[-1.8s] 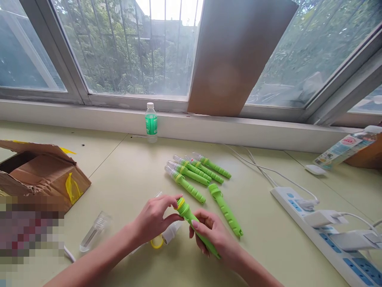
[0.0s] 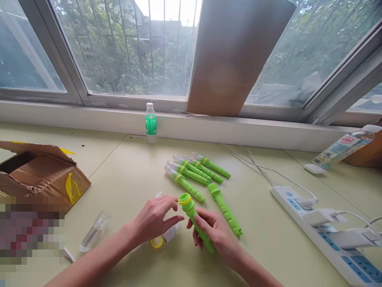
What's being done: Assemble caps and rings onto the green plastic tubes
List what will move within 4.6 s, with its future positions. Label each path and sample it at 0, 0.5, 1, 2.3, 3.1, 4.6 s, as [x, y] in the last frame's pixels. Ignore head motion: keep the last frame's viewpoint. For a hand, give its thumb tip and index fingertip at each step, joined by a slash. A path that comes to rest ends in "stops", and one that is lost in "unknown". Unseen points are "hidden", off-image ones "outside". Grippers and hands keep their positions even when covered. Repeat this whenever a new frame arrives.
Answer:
left hand: [181, 217]/[176, 214] [183, 219]/[182, 205] [182, 216]/[183, 199] [180, 211]/[180, 205] [181, 213]/[179, 209] [180, 214]/[181, 210]
right hand: [194, 215]/[189, 226] [190, 219]/[184, 215] [188, 218]/[184, 209] [187, 220]/[183, 224] [189, 220]/[187, 231] [186, 220]/[185, 229]

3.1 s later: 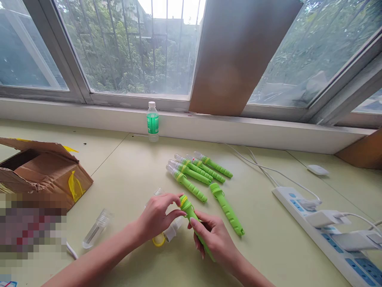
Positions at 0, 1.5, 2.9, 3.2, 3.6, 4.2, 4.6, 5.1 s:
right hand: [191, 219]/[189, 231] [188, 219]/[187, 228] [193, 213]/[188, 220] stops

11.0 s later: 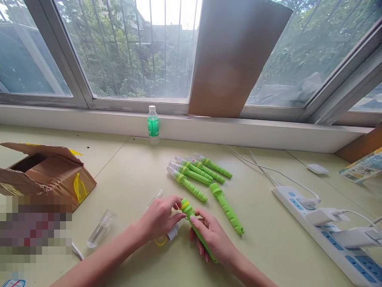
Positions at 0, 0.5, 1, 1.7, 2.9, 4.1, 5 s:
right hand: [189, 215]/[188, 221] [190, 216]/[187, 221] [190, 216]/[187, 221] [190, 217]/[187, 222] [192, 217]/[188, 225] [194, 215]/[189, 228] [194, 215]/[189, 229]

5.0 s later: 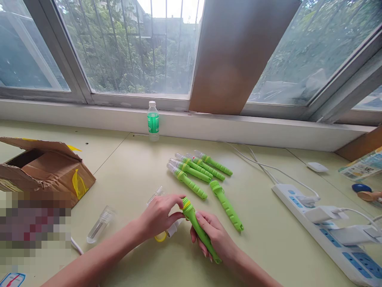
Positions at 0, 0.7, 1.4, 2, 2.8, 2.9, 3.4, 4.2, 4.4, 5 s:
left hand: [183, 214]/[183, 212] [183, 211]/[184, 208] [185, 212]/[184, 211] [184, 211]/[184, 210] [185, 215]/[184, 207] [186, 219]/[185, 205] [184, 213]/[183, 209] [184, 210]/[183, 210] [187, 215]/[185, 208] [184, 212]/[186, 208]
right hand: [194, 212]/[189, 226] [190, 217]/[187, 221] [194, 211]/[189, 223] [191, 215]/[188, 228] [191, 216]/[190, 219] [192, 215]/[188, 218] [188, 218]/[193, 223] [191, 216]/[190, 222] [193, 213]/[189, 224] [193, 213]/[191, 225]

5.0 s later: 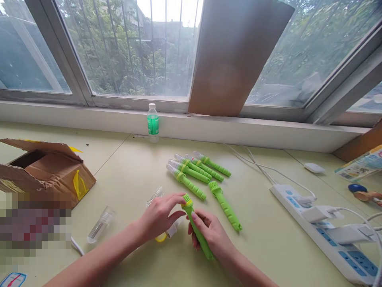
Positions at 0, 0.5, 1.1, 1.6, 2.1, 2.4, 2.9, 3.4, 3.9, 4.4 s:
green plastic tube: [197, 227] [188, 228] [200, 231] [196, 228] [193, 229] [193, 230] [200, 224] [198, 224] [197, 222] [199, 220]
right hand: [192, 213]/[190, 225] [188, 211]/[188, 224] [191, 215]/[194, 230] [190, 215]/[187, 222] [191, 215]/[183, 218] [190, 216]/[183, 220] [191, 215]/[188, 212] [196, 210]/[186, 215] [190, 216]/[189, 212] [190, 218]/[191, 217]

